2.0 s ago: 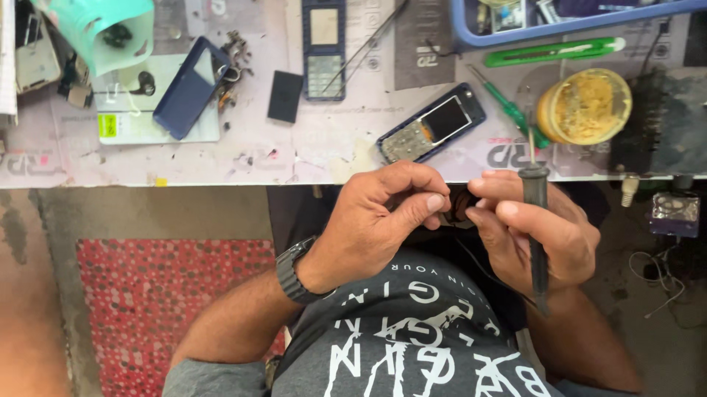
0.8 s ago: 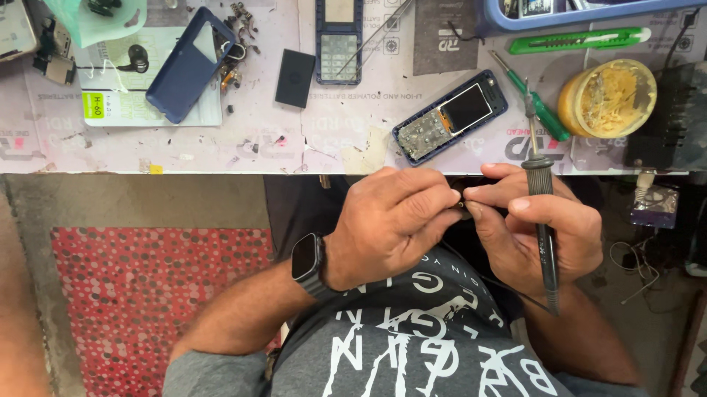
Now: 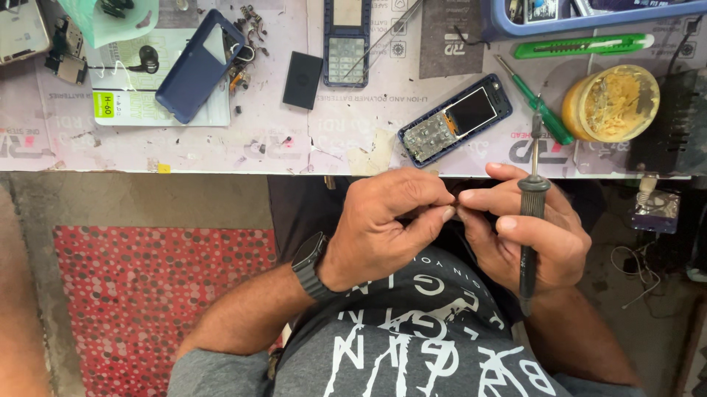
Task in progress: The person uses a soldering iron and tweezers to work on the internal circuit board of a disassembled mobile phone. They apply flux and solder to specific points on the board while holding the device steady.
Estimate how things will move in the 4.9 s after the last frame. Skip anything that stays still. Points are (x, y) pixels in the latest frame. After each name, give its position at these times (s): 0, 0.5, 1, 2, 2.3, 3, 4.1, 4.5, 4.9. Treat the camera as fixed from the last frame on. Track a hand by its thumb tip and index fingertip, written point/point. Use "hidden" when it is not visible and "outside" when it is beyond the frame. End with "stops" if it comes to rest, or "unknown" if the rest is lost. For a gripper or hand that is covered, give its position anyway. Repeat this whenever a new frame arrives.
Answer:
soldering iron: (532, 210) (528, 209) (524, 193) (526, 192) (514, 193) (513, 187) (503, 183) stops
opened phone with circuit board: (455, 120) (455, 120) (455, 120) (455, 120) (455, 120) (455, 120) (443, 130) stops
tiny electronic component: (456, 204) (454, 209) (453, 210) (445, 203) (439, 202) hidden hidden hidden hidden
left hand: (447, 211)/(447, 197) (443, 216)/(448, 203) (440, 216)/(446, 203) (441, 213)/(436, 202) (434, 207)/(431, 196) (401, 181)/(403, 170) (398, 177)/(398, 167) stops
right hand: (460, 211)/(514, 214) (462, 214)/(509, 210) (469, 210)/(514, 186) (459, 205)/(523, 188) (454, 208)/(507, 187) (497, 197)/(513, 173) (492, 176)/(492, 173) stops

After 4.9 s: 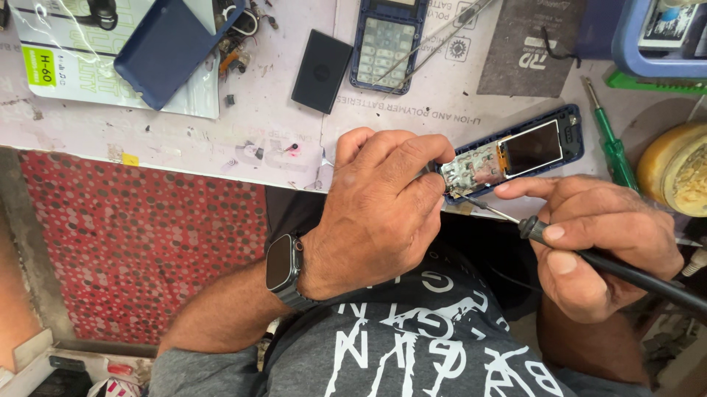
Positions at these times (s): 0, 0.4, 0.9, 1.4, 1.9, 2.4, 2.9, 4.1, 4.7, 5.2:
soldering iron: (574, 250) (573, 251) (570, 249) (568, 249) (568, 249) (568, 247) (569, 248) (567, 247) (579, 248) (590, 252)
right hand: (560, 238)/(558, 228) (552, 239)/(553, 227) (546, 238)/(548, 227) (545, 236)/(546, 224) (545, 237)/(545, 224) (544, 233)/(545, 222) (545, 236)/(547, 222) (544, 235)/(547, 222) (562, 237)/(567, 220) (573, 239)/(585, 222)

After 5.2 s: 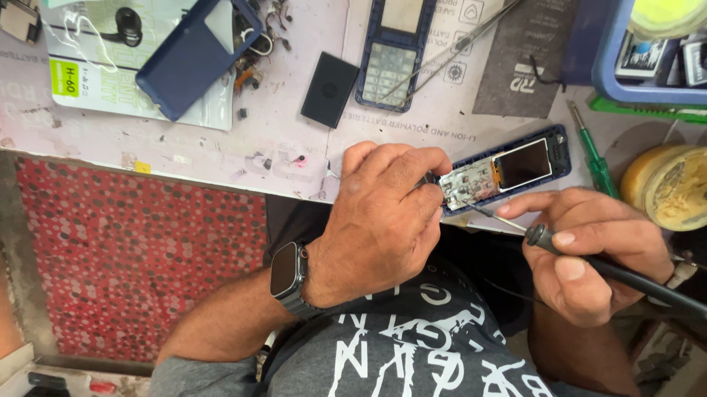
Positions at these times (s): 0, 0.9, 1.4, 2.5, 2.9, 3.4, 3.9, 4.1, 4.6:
soldering iron: (581, 257) (579, 255) (579, 255) (573, 264) (572, 265) (575, 266) (606, 287) (626, 292) (573, 255)
metal tweezers: (447, 54) (447, 54) (447, 54) (447, 54) (447, 54) (447, 54) (447, 54) (552, 38) (452, 245)
opened phone with circuit board: (499, 171) (497, 170) (498, 170) (498, 170) (498, 170) (496, 171) (563, 231) stops
left hand: (433, 214)/(437, 199) (433, 213)/(438, 197) (432, 214)/(437, 198) (433, 213)/(438, 196) (432, 214)/(436, 197) (431, 214)/(433, 201) (467, 91)/(468, 79) (477, 51)/(474, 42) (472, 237)/(474, 218)
right hand: (566, 246)/(576, 229) (566, 243)/(575, 225) (567, 245)/(573, 226) (557, 254)/(557, 239) (554, 254)/(556, 238) (559, 257)/(563, 241) (583, 278)/(590, 264) (608, 292)/(618, 264) (485, 242)/(555, 249)

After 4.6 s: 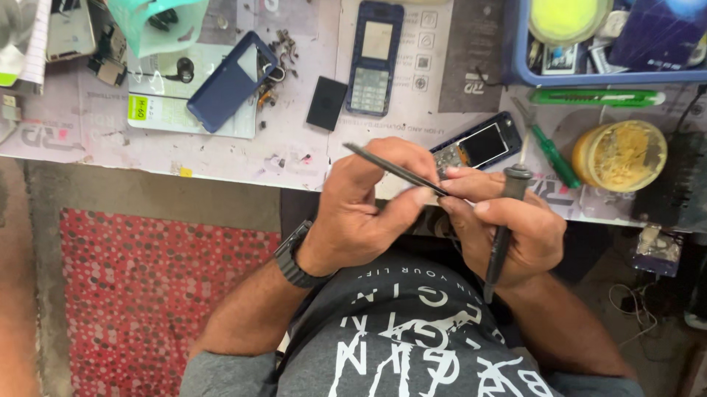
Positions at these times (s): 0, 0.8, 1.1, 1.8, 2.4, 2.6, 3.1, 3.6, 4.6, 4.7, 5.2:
soldering iron: (509, 204) (490, 184) (501, 184) (500, 186) (500, 187) (493, 190) (488, 190) (501, 221) (496, 208) stops
metal tweezers: (398, 171) (384, 204) (381, 202) (398, 212) (400, 210) (399, 207) (400, 202) (398, 203) (397, 210) stops
opened phone with circuit board: (471, 148) (462, 152) (461, 149) (462, 154) (463, 156) stops
left hand: (430, 196)/(427, 177) (419, 198)/(407, 182) (418, 195)/(404, 180) (422, 192)/(413, 180) stops
right hand: (446, 207)/(493, 199) (444, 186)/(466, 181) (449, 184)/(477, 180) (449, 188)/(474, 185) (448, 190)/(475, 187) (444, 193)/(469, 189) (442, 197)/(465, 189) (494, 251)/(500, 213) (490, 225)/(497, 194) (488, 227)/(495, 194) (486, 225)/(492, 198)

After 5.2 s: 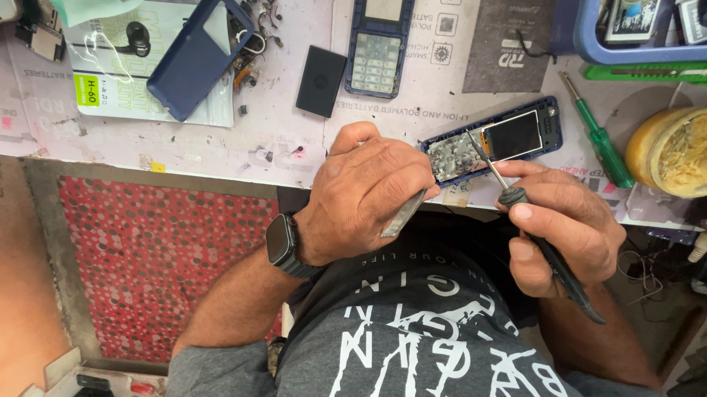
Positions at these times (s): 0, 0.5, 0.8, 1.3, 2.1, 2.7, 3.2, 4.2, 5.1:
soldering iron: (530, 223) (529, 240) (549, 246) (535, 235) (531, 245) (533, 249) (526, 237) stops
metal tweezers: (405, 212) (409, 201) (408, 199) (408, 196) (418, 186) (425, 190) (425, 187) stops
left hand: (439, 190)/(427, 179) (435, 188)/(424, 174) (433, 187)/(422, 173) (433, 184)/(423, 169) (426, 188)/(419, 173) stops
right hand: (518, 239)/(529, 205) (509, 236)/(518, 222) (526, 237)/(520, 216) (513, 231)/(512, 207) (505, 243)/(514, 215) (507, 238)/(514, 216) (496, 230)/(506, 209) (490, 230)/(500, 208) (491, 232)/(500, 208)

